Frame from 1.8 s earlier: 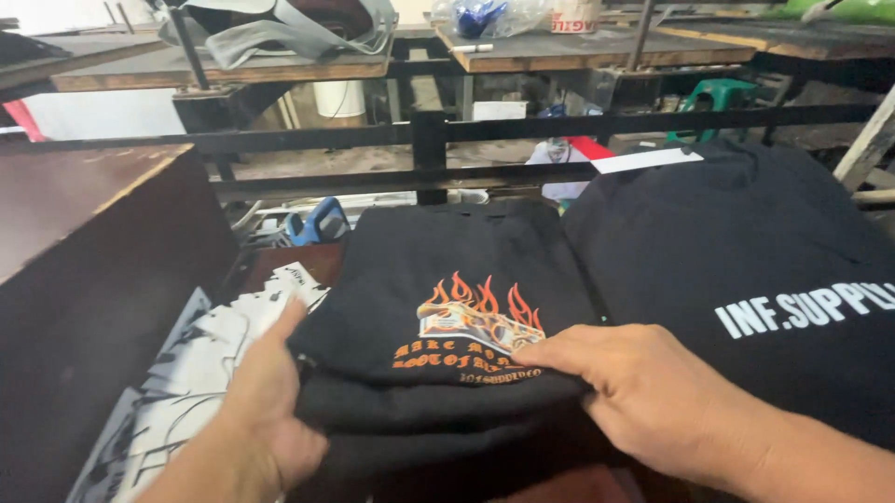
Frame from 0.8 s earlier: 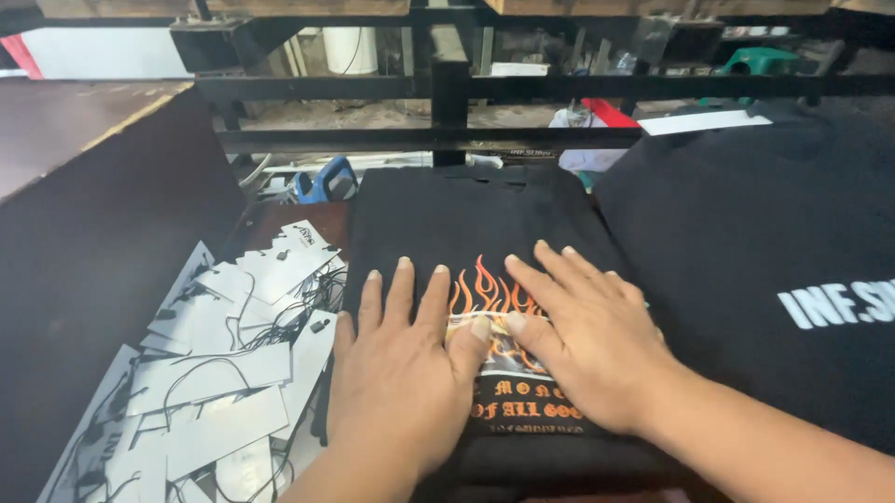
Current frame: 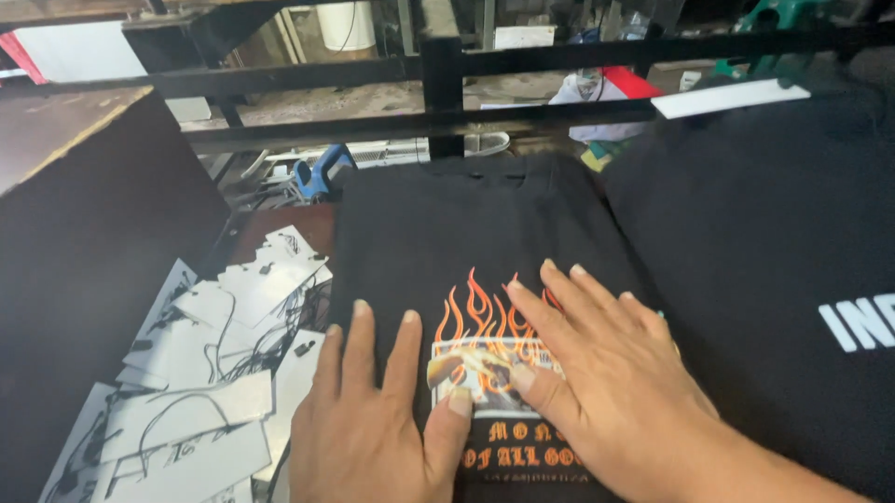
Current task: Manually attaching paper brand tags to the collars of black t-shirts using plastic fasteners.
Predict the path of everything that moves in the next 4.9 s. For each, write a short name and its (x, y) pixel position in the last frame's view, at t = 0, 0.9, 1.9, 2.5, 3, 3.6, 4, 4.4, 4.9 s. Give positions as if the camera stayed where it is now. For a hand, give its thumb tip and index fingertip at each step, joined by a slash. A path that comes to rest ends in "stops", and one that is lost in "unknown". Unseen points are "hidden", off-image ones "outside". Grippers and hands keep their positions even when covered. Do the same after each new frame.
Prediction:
left hand: (461, 393)/(405, 315) (424, 445)/(436, 445) (480, 311)/(437, 253) (472, 314)/(435, 257) (484, 350)/(433, 285) (482, 353)/(437, 285) (440, 346)/(398, 295) (235, 350)/(241, 327) (287, 359)/(286, 341)
right hand: (513, 365)/(515, 287) (552, 437)/(499, 416) (482, 291)/(486, 227) (469, 255)/(484, 202) (475, 290)/(488, 225) (492, 299)/(499, 238) (512, 326)/(513, 268) (491, 326)/(510, 268) (489, 324)/(508, 264)

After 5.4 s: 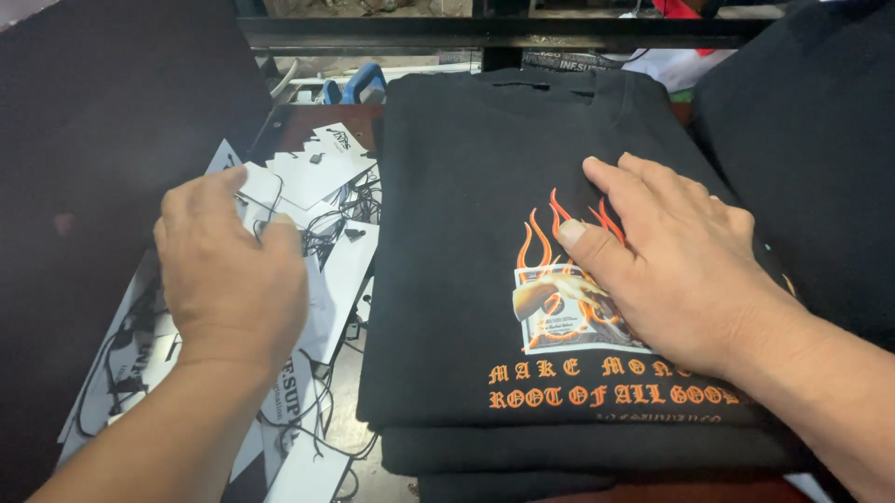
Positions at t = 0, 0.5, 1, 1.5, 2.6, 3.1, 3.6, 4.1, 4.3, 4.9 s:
white paper tag with black string fastener: (263, 196) (259, 187) (257, 180) (273, 203) (323, 85) (444, 29) (527, 194) (428, 202) (410, 204) (418, 197)
left hand: (271, 228)/(242, 181) (285, 210)/(271, 219) (262, 203)/(221, 147) (208, 186)/(217, 226) (174, 185)/(205, 170) (375, 125)/(395, 105) (473, 171)/(387, 124) (578, 204)/(588, 189) (551, 200)/(551, 206) (508, 219)/(520, 145)
right hand: (572, 222)/(589, 165) (572, 220)/(587, 164) (571, 222)/(589, 164) (572, 221)/(588, 164) (561, 236)/(557, 166) (589, 168)/(564, 190) (617, 171)/(583, 173) (605, 176)/(608, 214) (602, 181)/(591, 208) (619, 190)/(590, 168)

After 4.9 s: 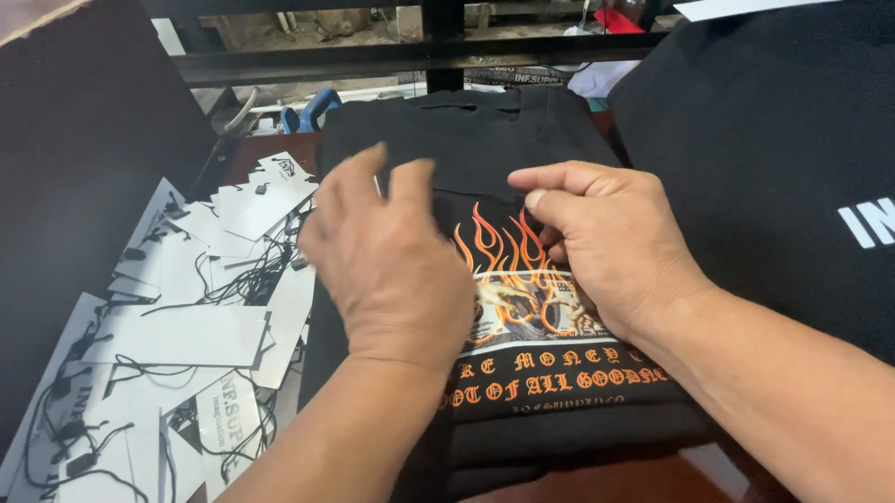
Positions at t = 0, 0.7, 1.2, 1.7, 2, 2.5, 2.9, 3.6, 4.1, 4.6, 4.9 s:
white paper tag with black string fastener: (346, 222) (355, 215) (351, 216) (327, 194) (330, 196) (319, 219) (323, 213) (319, 196) stops
left hand: (434, 236)/(436, 167) (495, 207)/(495, 214) (480, 217)/(482, 224) (441, 150)/(451, 146) (457, 163)/(450, 150) (448, 164)/(450, 171) (443, 153)/(448, 150) (439, 121)/(435, 135) (439, 118)/(429, 129) (438, 113)/(432, 129) (444, 123)/(440, 133)
right hand: (529, 202)/(504, 184) (511, 212)/(513, 209) (513, 219)/(509, 168) (486, 160)/(490, 116) (468, 162)/(481, 122) (475, 186)/(489, 137) (470, 164)/(460, 125) (469, 123)/(454, 88) (490, 113)/(483, 111) (455, 133)/(440, 108) (466, 117)/(463, 130)

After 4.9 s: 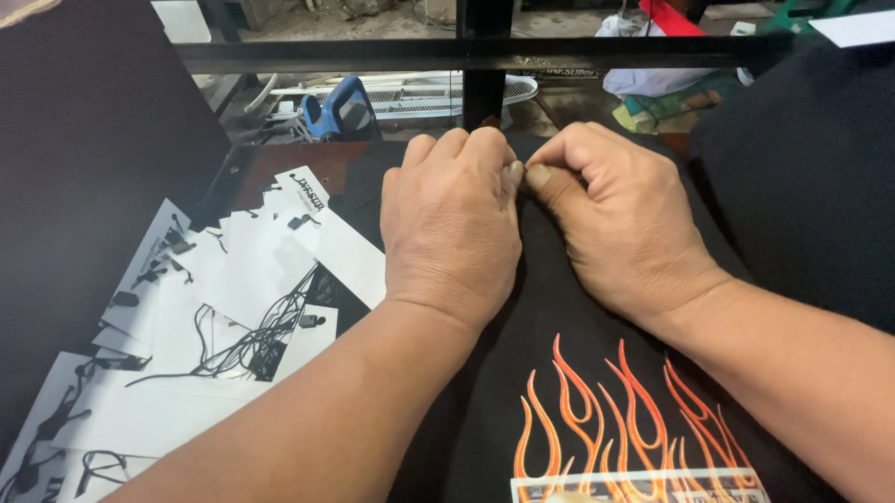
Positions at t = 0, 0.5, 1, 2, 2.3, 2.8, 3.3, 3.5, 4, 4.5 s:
white paper tag with black string fastener: (345, 256) (346, 256) (343, 252) (310, 292) (301, 303) (310, 300) (300, 303) stops
left hand: (503, 169)/(498, 182) (500, 170)/(499, 178) (510, 176)/(518, 151) (367, 274)/(380, 243) (541, 214)/(541, 162) (531, 175)/(537, 173) (522, 179)/(529, 183) (516, 181)/(524, 190) (520, 179)/(524, 182) (515, 174)/(515, 183)
right hand: (536, 169)/(530, 184) (544, 163)/(552, 186) (552, 170)/(555, 186) (550, 164)/(558, 190) (545, 170)/(567, 188) (547, 157)/(561, 190) (544, 163)/(558, 195) (541, 160)/(560, 193) (540, 179)/(540, 191) (530, 189)/(542, 187)

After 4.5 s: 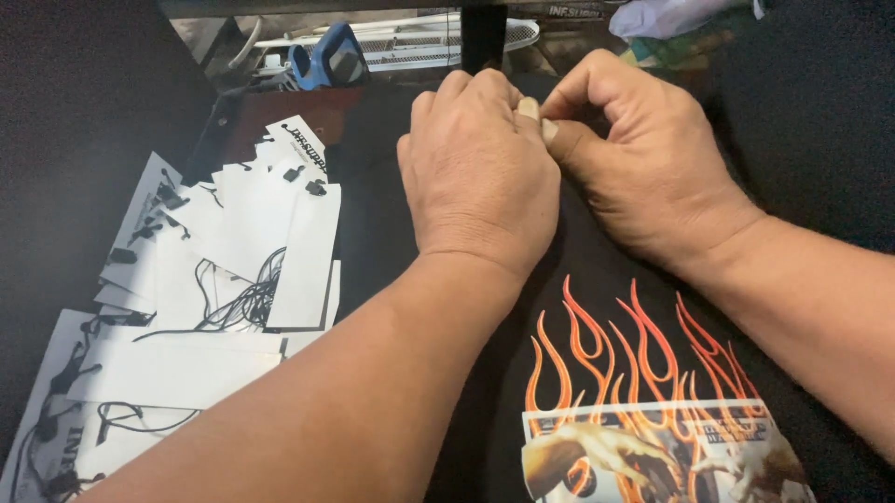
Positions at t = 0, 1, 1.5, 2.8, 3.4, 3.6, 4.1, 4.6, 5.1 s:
white paper tag with black string fastener: (305, 257) (310, 237) (307, 255) (309, 256) (308, 239) (317, 195) (312, 217) (317, 204) hidden
left hand: (522, 112)/(521, 123) (529, 118)/(534, 119) (525, 116)/(527, 126) (524, 116)/(528, 134) (482, 128)/(505, 122) (493, 107)/(504, 106) (484, 112)/(510, 115) (482, 115)/(513, 123) (481, 118)/(521, 120)
right hand: (538, 127)/(551, 126) (566, 115)/(561, 129) (562, 117)/(560, 133) (561, 116)/(553, 124) (602, 131)/(559, 125) (600, 133)/(556, 115) (586, 131)/(543, 113) (584, 132)/(539, 115) (580, 130)/(543, 105)

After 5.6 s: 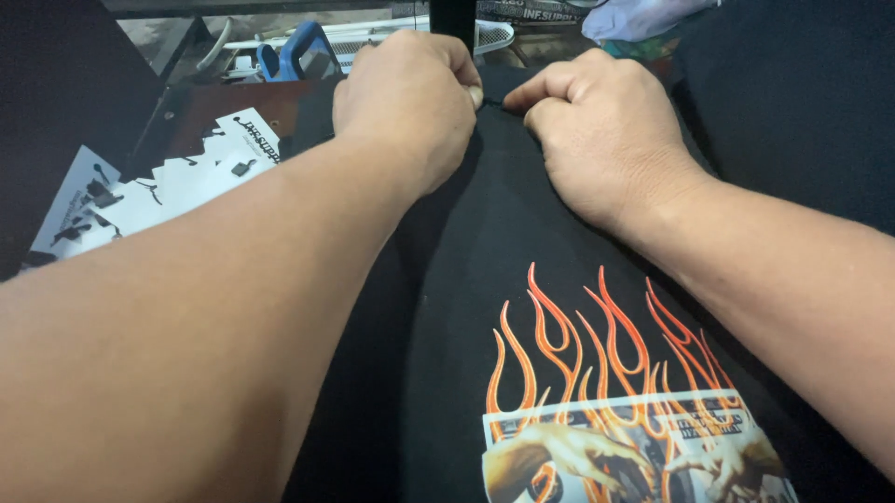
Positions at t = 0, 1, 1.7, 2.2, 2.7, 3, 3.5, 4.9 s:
left hand: (443, 102)/(476, 105) (435, 110)/(476, 103) (453, 93)/(477, 105) (453, 94)/(470, 107) (441, 106)/(467, 103) (459, 107)/(480, 106) (461, 109)/(482, 102) (469, 103)/(483, 104)
right hand: (542, 112)/(505, 106) (537, 112)/(508, 101) (512, 110)/(494, 89) (503, 112)/(502, 110) (503, 108)/(503, 111) (505, 86)/(510, 98) (495, 92)/(495, 101) (493, 102)/(484, 91)

